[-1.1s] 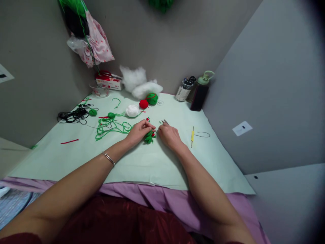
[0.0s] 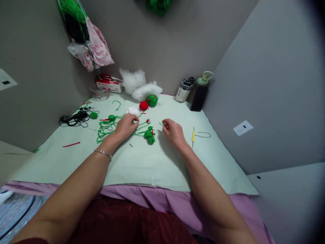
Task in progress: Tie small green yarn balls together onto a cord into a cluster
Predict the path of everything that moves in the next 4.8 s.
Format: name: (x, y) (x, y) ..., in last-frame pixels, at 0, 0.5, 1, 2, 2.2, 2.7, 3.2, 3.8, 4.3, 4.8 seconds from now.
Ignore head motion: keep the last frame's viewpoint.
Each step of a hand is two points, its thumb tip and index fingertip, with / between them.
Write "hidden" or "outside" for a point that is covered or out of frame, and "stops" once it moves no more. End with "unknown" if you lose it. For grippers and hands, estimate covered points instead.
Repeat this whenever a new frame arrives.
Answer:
left hand: (138, 123)/(139, 123) (149, 120)/(146, 122) (155, 129)/(155, 134) (155, 128)/(159, 130) (151, 127)/(157, 123) (150, 127)/(157, 121) (150, 127)/(157, 121) (152, 127)/(157, 121) (151, 128)/(158, 122) (148, 130)/(158, 122)
right hand: (166, 127)/(162, 124) (160, 122)/(161, 125) (164, 120)/(165, 122) (159, 123)/(160, 123) (156, 126)/(156, 128) (155, 126)/(152, 129) (154, 127)/(153, 130) (155, 126)/(155, 130) stops

